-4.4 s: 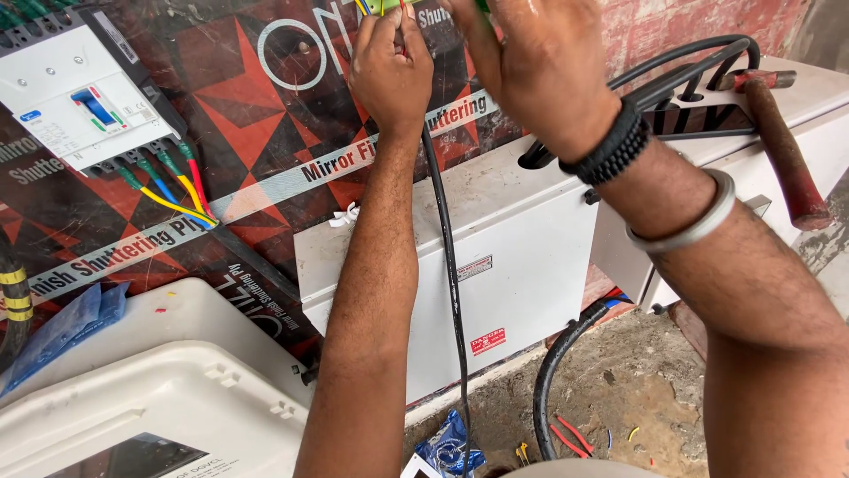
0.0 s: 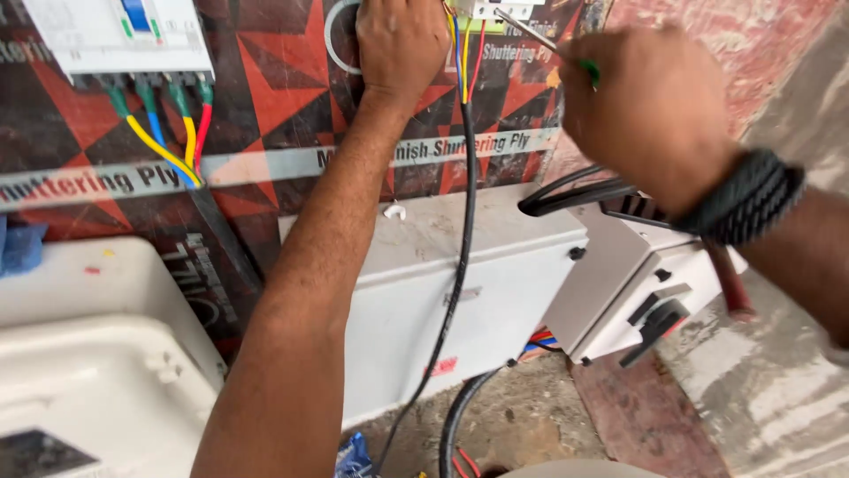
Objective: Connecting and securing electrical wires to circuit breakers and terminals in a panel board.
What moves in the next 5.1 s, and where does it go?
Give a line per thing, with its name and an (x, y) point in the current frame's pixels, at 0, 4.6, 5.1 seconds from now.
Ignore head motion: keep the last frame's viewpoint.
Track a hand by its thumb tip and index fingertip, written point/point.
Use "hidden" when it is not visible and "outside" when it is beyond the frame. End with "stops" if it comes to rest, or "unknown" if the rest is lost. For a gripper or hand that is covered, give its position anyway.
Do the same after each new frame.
thin black cable with coloured wire ends: (467, 239) (449, 287) (449, 285)
left hand: outside/(422, 4) (463, 60)/(458, 61) (478, 53)/(472, 60)

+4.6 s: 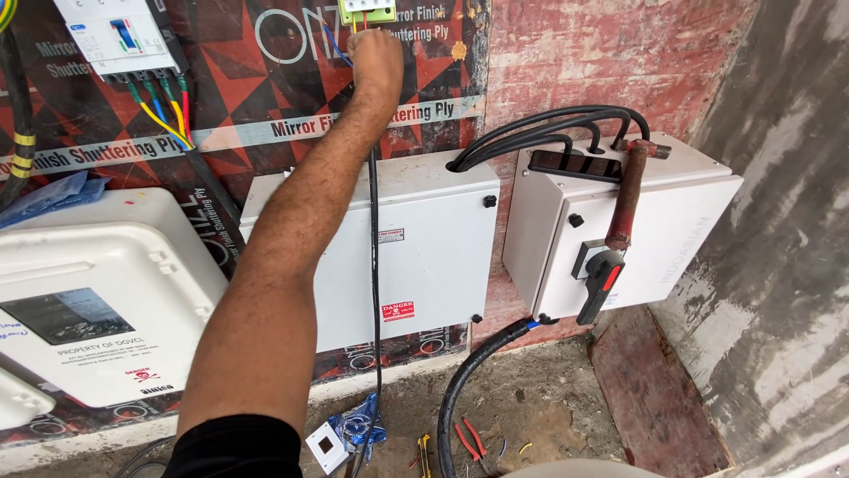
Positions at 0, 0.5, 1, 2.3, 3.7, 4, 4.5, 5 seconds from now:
thin black cable with coloured wire ends: (375, 246) (375, 244) (376, 255) (379, 229) (376, 226) (374, 225) (371, 220) (370, 214)
left hand: (373, 66)/(363, 66) (381, 59)/(376, 64) (392, 51)/(389, 53) (387, 53)/(384, 56) (372, 41)/(374, 45) (369, 43)/(370, 45) stops

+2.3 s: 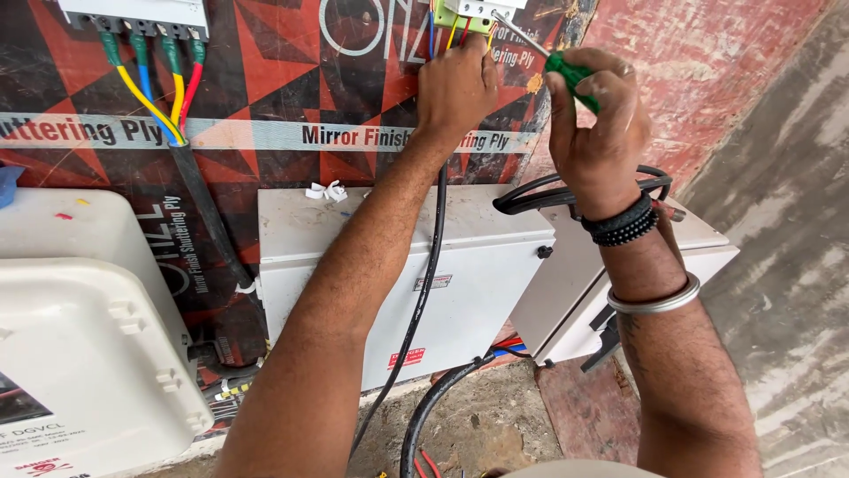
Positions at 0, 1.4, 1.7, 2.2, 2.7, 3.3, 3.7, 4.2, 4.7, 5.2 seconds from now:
green-handled screwdriver: (554, 62) (578, 53) (578, 51) (560, 57) (559, 60) (581, 61) (579, 62) (585, 58) (594, 58) (582, 58)
left hand: (488, 52)/(479, 53) (488, 35)/(483, 40) (484, 37)/(481, 39) (479, 35)/(479, 33) (483, 38)/(481, 39) (488, 42)/(484, 41) stops
right hand: (559, 69)/(585, 74) (588, 60)/(611, 50) (590, 60)/(618, 46) (571, 67)/(593, 66) (577, 63)/(593, 70) (594, 68)/(616, 67) (581, 74)/(605, 68) (584, 70)/(621, 55) (591, 66)/(642, 38) (582, 79)/(604, 72)

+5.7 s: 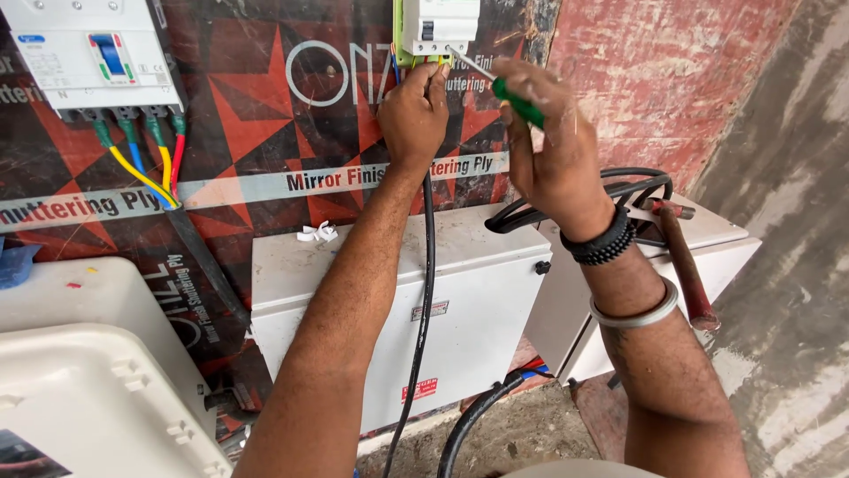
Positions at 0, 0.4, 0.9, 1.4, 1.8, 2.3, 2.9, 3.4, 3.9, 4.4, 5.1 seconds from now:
green-handled screwdriver: (500, 88) (521, 80) (521, 69) (512, 77) (508, 88) (517, 72) (507, 80) (509, 81) (500, 70) (478, 73) (499, 74)
right hand: (511, 98)/(539, 75) (524, 86)/(548, 83) (525, 91)/(542, 72) (521, 87)/(539, 74) (509, 107)/(524, 92) (520, 84)/(540, 65) (518, 87)/(523, 64) (518, 97)/(533, 83) (531, 98)/(522, 64) (508, 110)/(523, 89) (517, 99)/(528, 66)

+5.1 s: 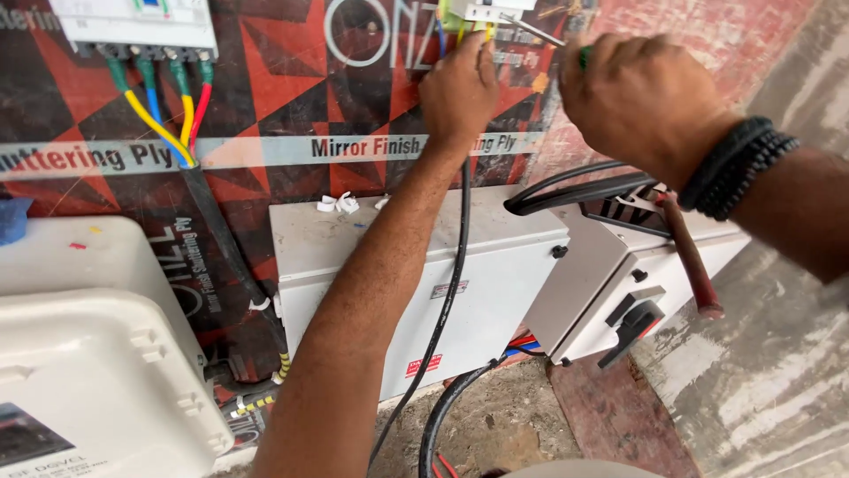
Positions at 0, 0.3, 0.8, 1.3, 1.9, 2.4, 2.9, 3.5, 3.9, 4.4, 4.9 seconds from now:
green-handled screwdriver: (573, 52) (573, 47) (598, 58) (577, 32) hidden hidden hidden hidden (626, 38) (616, 62) (624, 66)
thin black cable with coloured wire ends: (460, 259) (462, 253) (467, 259) (466, 250) (480, 256) (483, 253) (470, 259) (481, 257) stops
left hand: (489, 43)/(488, 42) (502, 40)/(498, 47) (507, 42)/(500, 42) (488, 40)/(486, 18) (479, 40)/(472, 51) (481, 62)/(487, 57) (490, 68)/(506, 50) (513, 59)/(518, 49) (514, 44)/(518, 35) (510, 55)/(518, 36) (516, 47)/(519, 35)
right hand: (589, 81)/(604, 47) (583, 64)/(604, 59) (611, 89)/(594, 47) (605, 48)/(610, 30) (586, 52)/(598, 61) (575, 37)/(572, 33) (577, 37)/(577, 18) (589, 28)/(594, 17) (649, 61)/(642, 54) (626, 80)/(630, 71) (632, 91)/(637, 75)

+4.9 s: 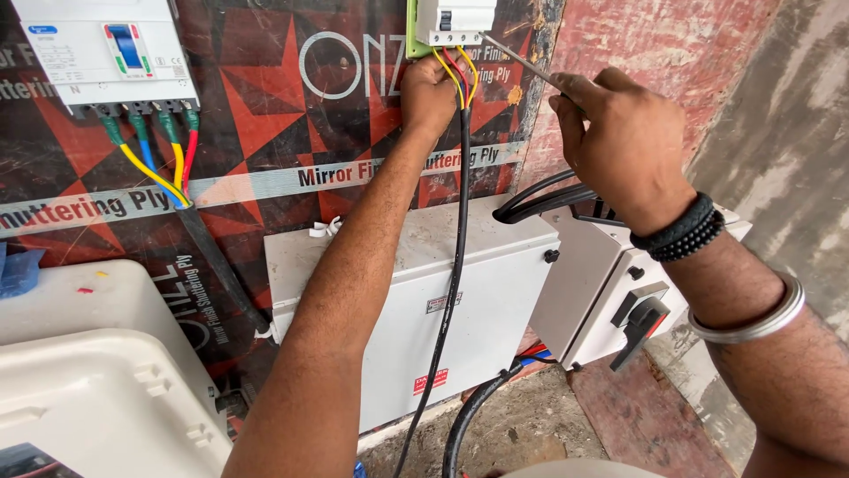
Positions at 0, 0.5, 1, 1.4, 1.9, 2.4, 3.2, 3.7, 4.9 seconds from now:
green-handled screwdriver: (547, 77) (565, 85) (573, 69) (577, 63) (557, 65) (572, 61) (570, 71) (573, 62) (576, 62)
right hand: (558, 99)/(561, 84) (572, 96)/(566, 46) (577, 72)/(611, 36) (597, 56)/(607, 44) (567, 86)/(596, 50) (582, 63)/(639, 35) (583, 72)/(614, 57) (573, 71)/(633, 43) (590, 68)/(613, 56)

